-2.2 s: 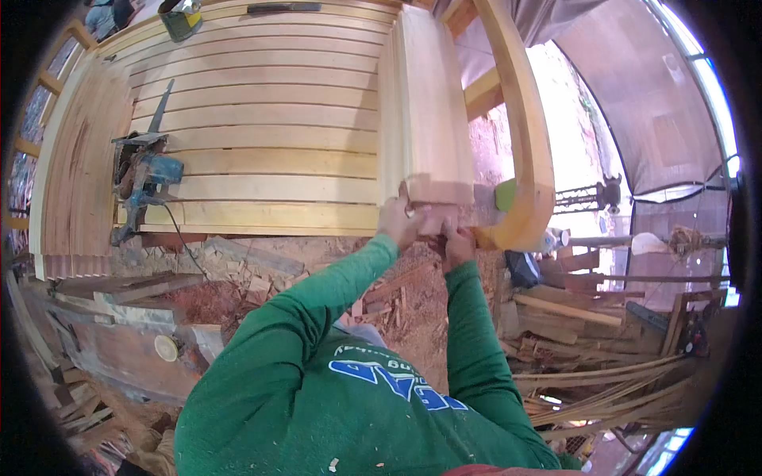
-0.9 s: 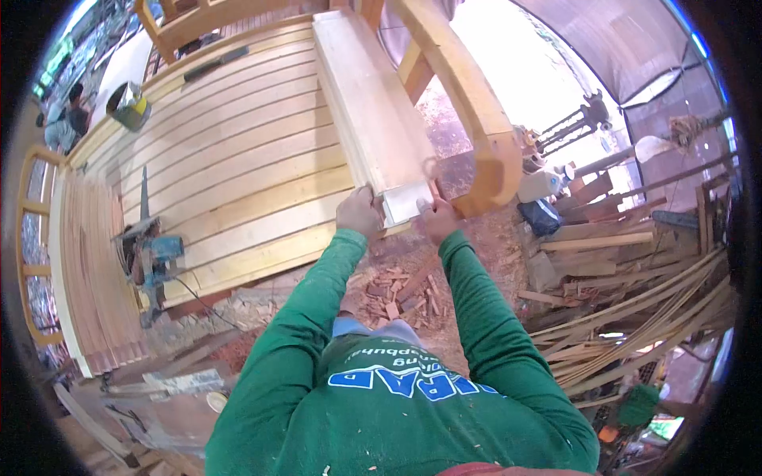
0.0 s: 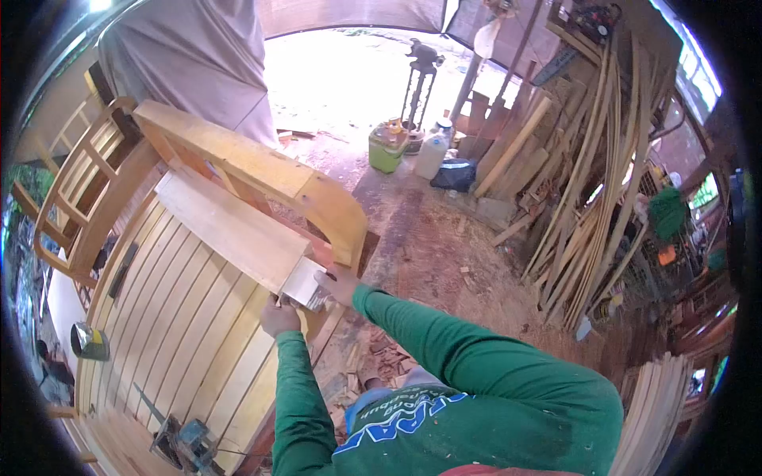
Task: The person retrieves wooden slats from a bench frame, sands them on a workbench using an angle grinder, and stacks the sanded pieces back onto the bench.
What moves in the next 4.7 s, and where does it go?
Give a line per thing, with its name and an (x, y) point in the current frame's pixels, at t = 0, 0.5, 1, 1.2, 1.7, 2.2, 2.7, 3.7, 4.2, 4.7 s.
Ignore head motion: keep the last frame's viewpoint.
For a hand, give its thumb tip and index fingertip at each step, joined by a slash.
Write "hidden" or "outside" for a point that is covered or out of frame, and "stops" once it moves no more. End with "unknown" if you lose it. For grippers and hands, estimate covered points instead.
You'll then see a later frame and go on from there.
left hand: (284, 294)/(279, 294) (360, 391)/(354, 390) (433, 447)/(424, 447) (427, 457)/(423, 455) outside outside outside unknown
right hand: (317, 275)/(321, 276) (488, 383)/(489, 383) (504, 411)/(505, 407) (513, 412)/(514, 408) (483, 427)/(484, 426) outside outside outside outside outside

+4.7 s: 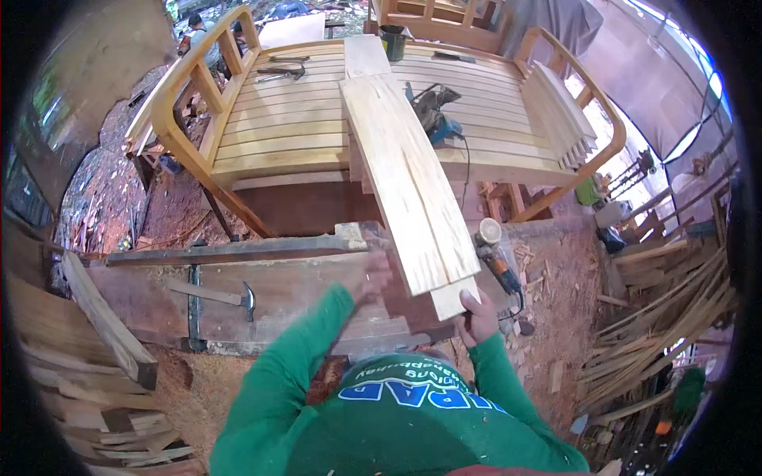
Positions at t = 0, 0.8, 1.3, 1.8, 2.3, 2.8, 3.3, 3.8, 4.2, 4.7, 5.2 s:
pale wooden plank with tenon ends and dark streak: (408, 184) (399, 325) (385, 321) (381, 324) (366, 318) (366, 318) (366, 318) (388, 325) (396, 321) (395, 327) (390, 330)
orange and black angle grinder: (499, 264) (499, 264) (499, 264) (493, 254) (511, 259) (557, 304) (503, 330) (422, 349) (342, 347) (321, 351) (460, 342)
left hand: (376, 248)/(385, 256) (330, 327)/(366, 319) (402, 343)/(391, 336) (460, 340)/(448, 314) (531, 324)/(513, 298) (549, 353)/(551, 338) (415, 348)/(408, 328) (284, 342)/(286, 329) stops
right hand: (464, 293)/(458, 284) (521, 347)/(519, 338) (494, 310)/(492, 301) (497, 267)/(500, 254) (508, 269)/(509, 260) (565, 292)/(554, 288) (491, 344)/(496, 330) (403, 360)/(411, 346) (330, 363)/(340, 350) (314, 366)/(329, 354) (443, 356)/(453, 344)

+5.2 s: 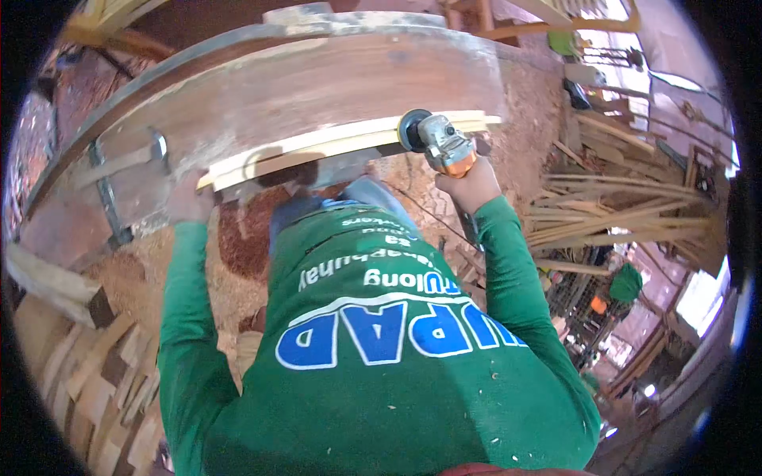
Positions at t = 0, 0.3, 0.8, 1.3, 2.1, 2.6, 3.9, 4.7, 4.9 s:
pale wooden plank with tenon ends and dark streak: (345, 139) (345, 136) (340, 135) (379, 123) (345, 140) (346, 139) (351, 132) (354, 127) (365, 97)
orange and black angle grinder: (455, 161) (512, 147) (433, 150) (247, 188) (426, 160) (514, 147) (280, 182) (532, 213) (539, 215)
left hand: (206, 184)/(203, 171) (200, 185)/(198, 174) (208, 181)/(201, 175) (209, 184)/(199, 178) (206, 184)/(202, 169) (200, 186)/(195, 172) (212, 185)/(202, 174) (386, 153)/(385, 112) (403, 110)/(372, 81)
right hand: (437, 179)/(446, 162) (493, 163)/(496, 152) (419, 172)/(423, 152) (265, 206)/(273, 179) (408, 185)/(421, 168) (493, 160)/(500, 154) (294, 209)/(305, 187) (509, 217)/(511, 214) (518, 221)/(518, 218)

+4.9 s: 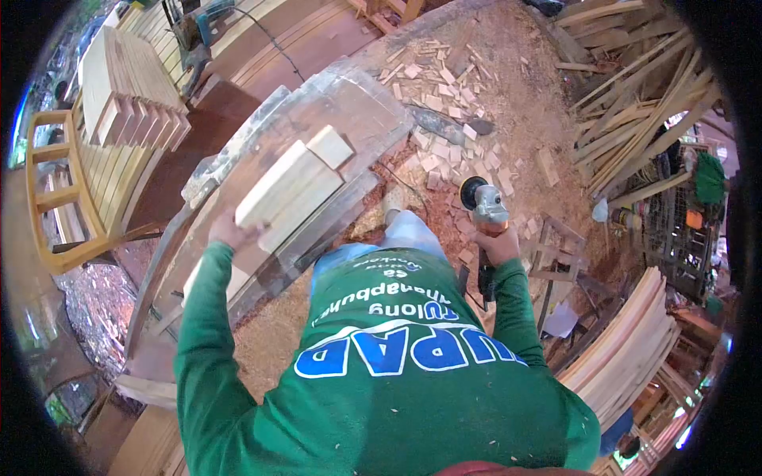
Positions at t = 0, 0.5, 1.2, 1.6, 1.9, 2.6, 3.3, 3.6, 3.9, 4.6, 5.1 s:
pale wooden plank with tenon ends and dark streak: (272, 208) (329, 163) (326, 165) (326, 162) (325, 162) (327, 160) (327, 158) (326, 167) (318, 177) (325, 171) (329, 169)
orange and black angle grinder: (491, 221) (501, 160) (439, 117) (421, 105) (413, 86) (429, 101) (436, 105) (512, 163) (537, 186) (431, 95) (423, 90)
left hand: (265, 228)/(242, 214) (325, 146)/(304, 149) (302, 138)/(298, 142) (304, 136)/(301, 143) (304, 135)/(302, 143) (305, 135)/(302, 142) (305, 134)/(302, 141) (313, 134)/(307, 141) (322, 180)/(290, 165) (355, 173)/(296, 187) (350, 177)/(294, 190)
right hand: (477, 237)/(483, 228) (488, 172)/(490, 163) (432, 137)/(441, 124) (422, 119)/(431, 108) (416, 105)/(425, 96) (435, 117)/(440, 108) (444, 121)/(443, 109) (494, 175)/(497, 169) (522, 193)/(528, 186) (446, 107)/(436, 93) (436, 96)/(425, 85)

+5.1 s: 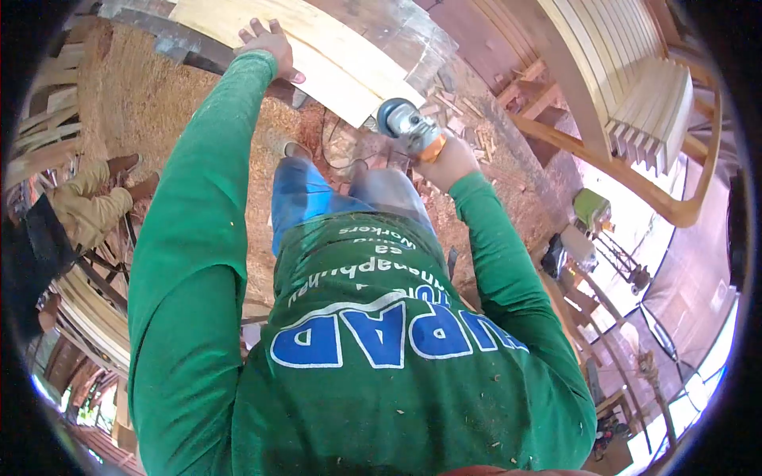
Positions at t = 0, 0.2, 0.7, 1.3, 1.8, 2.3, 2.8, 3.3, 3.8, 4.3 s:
pale wooden plank with tenon ends and dark streak: (304, 50) (299, 54) (299, 49) (296, 48) (295, 41) (288, 32) (287, 32) (280, 21) (243, 47) (271, 26)
orange and black angle grinder: (425, 140) (442, 127) (440, 125) (449, 118) (431, 132) (435, 142) (468, 216) (477, 244) (494, 193) (482, 209)
left hand: (298, 75)/(270, 19) (297, 76)/(268, 21) (298, 75)/(268, 18) (295, 77)/(269, 20) (297, 75)/(271, 18) (306, 74)/(270, 21) (402, 125)/(415, 98) (432, 104)/(432, 85) (375, 132)/(398, 97) (284, 41)/(304, 23)
right hand: (419, 157)/(432, 143) (426, 145)/(438, 132) (430, 143)/(445, 131) (432, 140)/(446, 130) (428, 154)/(441, 140) (431, 154)/(438, 148) (452, 221)/(463, 217) (458, 250)/(469, 245) (474, 205)/(483, 201) (463, 220)/(472, 218)

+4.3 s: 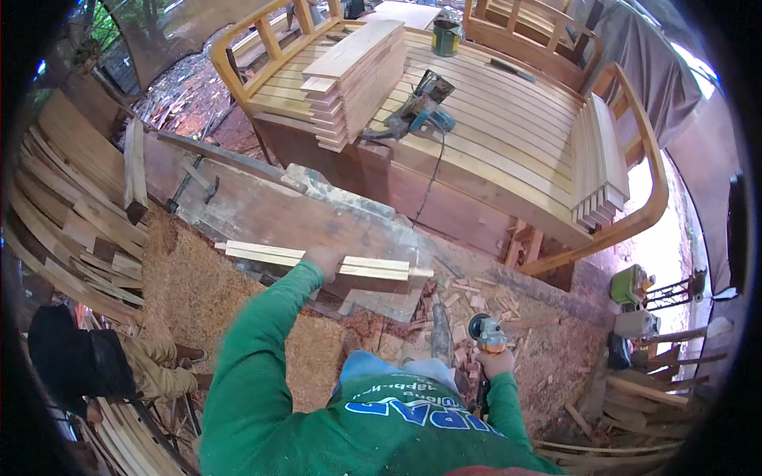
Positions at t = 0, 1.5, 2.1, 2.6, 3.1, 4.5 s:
pale wooden plank with tenon ends and dark streak: (321, 262) (335, 289) stops
orange and black angle grinder: (491, 342) (441, 320) (446, 317) (446, 316) (444, 300) (444, 316)
left hand: (331, 271)/(340, 259) (356, 310)/(335, 270) (353, 311)/(334, 270) unknown
right hand: (479, 354)/(487, 352) (439, 334)/(447, 320) (446, 330)/(451, 319) (446, 330)/(452, 316) (449, 317)/(450, 305) (443, 327)/(450, 318)

